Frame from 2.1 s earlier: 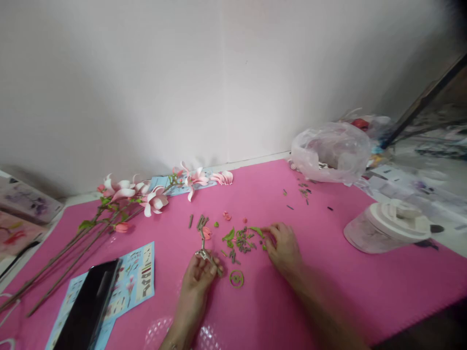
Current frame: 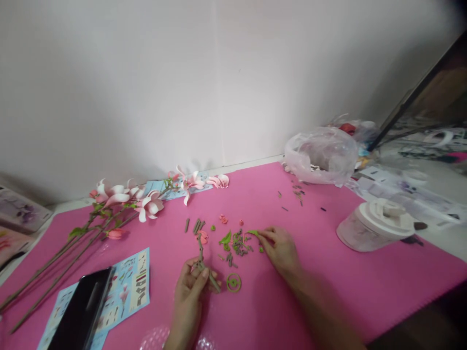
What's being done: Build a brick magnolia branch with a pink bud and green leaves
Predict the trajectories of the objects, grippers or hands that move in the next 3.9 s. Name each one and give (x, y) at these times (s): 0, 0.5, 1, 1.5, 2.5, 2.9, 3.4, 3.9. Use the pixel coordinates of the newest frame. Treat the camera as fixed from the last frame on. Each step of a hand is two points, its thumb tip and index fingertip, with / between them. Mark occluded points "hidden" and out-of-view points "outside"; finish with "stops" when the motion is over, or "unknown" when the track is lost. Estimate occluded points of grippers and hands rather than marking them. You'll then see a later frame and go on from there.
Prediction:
brown brick branch stem: (204, 267) (206, 268) (209, 268) (206, 270) (205, 269) (203, 269) (209, 273) (218, 283)
left hand: (207, 267)/(203, 259) (211, 268)/(206, 262) (213, 270)/(208, 263) (209, 269)/(204, 262) (207, 269)/(201, 263) (208, 269)/(202, 266) (211, 270)/(212, 260) (219, 278)/(220, 279)
right hand: (260, 234)/(256, 236) (262, 241)/(260, 245) (256, 242)/(257, 248) (246, 251)/(244, 253) (237, 253)/(237, 256) (230, 286)/(230, 277) (234, 283)/(225, 270) (241, 290)/(226, 282)

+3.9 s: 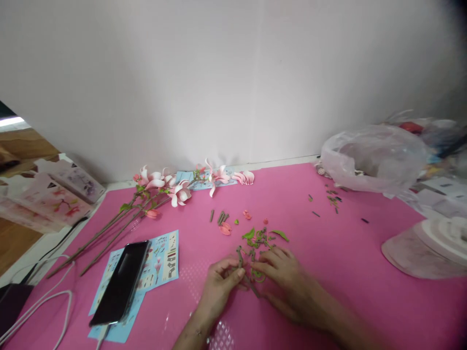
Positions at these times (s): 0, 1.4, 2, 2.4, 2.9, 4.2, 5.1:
brown brick branch stem: (244, 275) (223, 276) (227, 280) (237, 284) (240, 288) (239, 296) (234, 294)
tiny green connector piece: hidden hidden (252, 241) (260, 246) (254, 260) (251, 265) (252, 266)
left hand: (246, 270)/(246, 271) (225, 252)/(226, 257) (228, 256)/(229, 260) (238, 261)/(240, 250) (245, 264)/(248, 268) (247, 265)/(252, 275) (245, 264)/(248, 274)
right hand: (267, 286)/(253, 276) (247, 244)/(249, 250) (256, 241)/(257, 247) (262, 244)/(264, 244) (258, 257)/(263, 262) (254, 263)/(258, 270) (259, 262)/(258, 272)

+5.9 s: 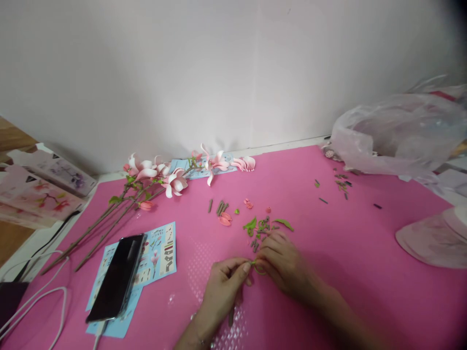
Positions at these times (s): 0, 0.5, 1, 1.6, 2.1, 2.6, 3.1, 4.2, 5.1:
brown brick branch stem: (234, 292) (235, 293) (235, 294) (234, 295) (241, 288) (234, 289) (226, 282) (238, 266) hidden
small green cone piece: (236, 211) (236, 211) (236, 211) (236, 211) (236, 211) (236, 211) (236, 211) (258, 256) (258, 263)
tiny green connector piece: (254, 262) (254, 264) (253, 264) (253, 264) (252, 261) (247, 256) (232, 246) (251, 257) hidden
left hand: (249, 262)/(255, 272) (250, 263)/(256, 273) (249, 261)/(251, 279) (251, 262)/(253, 276) (249, 259)/(251, 274) (242, 254)/(244, 269) (229, 248)/(234, 251) (248, 257)/(255, 261) unknown
right hand: (260, 258)/(264, 270) (259, 257)/(266, 271) (260, 260)/(258, 265) (258, 260)/(260, 270) (259, 255)/(261, 267) (258, 256)/(250, 255) (246, 216)/(241, 219) (259, 258)/(257, 256) (258, 260)/(255, 264)

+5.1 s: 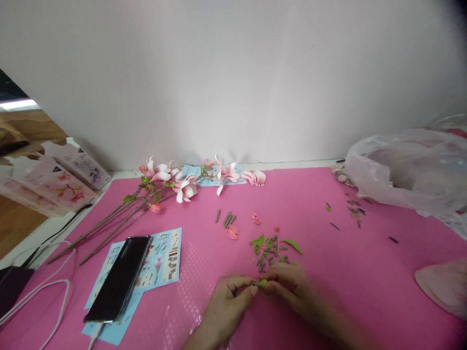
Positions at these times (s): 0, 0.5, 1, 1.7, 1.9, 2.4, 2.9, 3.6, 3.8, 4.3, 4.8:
brown brick branch stem: hidden hidden (247, 290) (228, 296) (229, 299) (232, 303) (237, 304) stops
green wheel-shaped ring piece: (267, 291) (267, 291) (267, 291) (267, 291) (267, 288) (270, 277) (268, 278) stops
small green cone piece: (263, 284) (263, 284) (263, 284) (240, 260) (242, 261) (251, 271) (260, 280) stops
right hand: (266, 281)/(262, 285) (267, 287)/(264, 285) (267, 288)/(264, 281) (275, 276)/(276, 282) (271, 291)/(267, 288) (275, 284)/(270, 274) (273, 289)/(267, 273) stops

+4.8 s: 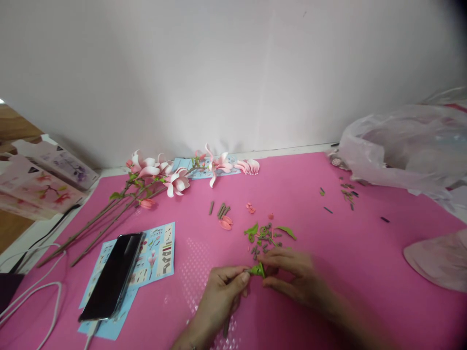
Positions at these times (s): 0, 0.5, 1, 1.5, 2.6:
left hand: (251, 270)/(249, 291) (251, 272)/(253, 290) (251, 275)/(257, 286) (251, 275)/(258, 292) (253, 275)/(256, 281)

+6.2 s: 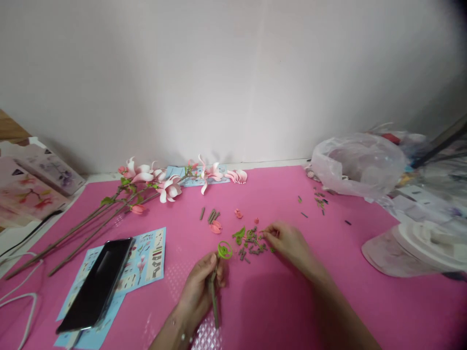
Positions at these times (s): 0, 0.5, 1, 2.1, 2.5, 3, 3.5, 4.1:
brown brick branch stem: (213, 289) (219, 286) (222, 292) (218, 289) (220, 292) (227, 299) stops
green wheel-shaped ring piece: (225, 250) (231, 253) (232, 270) (241, 267) (242, 268) (244, 272) (243, 270) (241, 262)
small green cone piece: (223, 253) (229, 254) (231, 270) (235, 269) (236, 270) hidden hidden (238, 266)
left hand: (219, 256)/(217, 268) (224, 257)/(228, 266) (223, 269)/(229, 277) (239, 269)/(239, 276) (237, 268)/(237, 279) (240, 269)/(240, 290) (240, 268)/(239, 289) (239, 269)/(240, 286)
right hand: (268, 232)/(266, 237) (261, 234)/(261, 239) (260, 232)/(261, 235) (237, 287)/(229, 262) (236, 284)/(234, 269) (240, 274)/(245, 278) (237, 267)/(243, 276) (240, 264)/(235, 259)

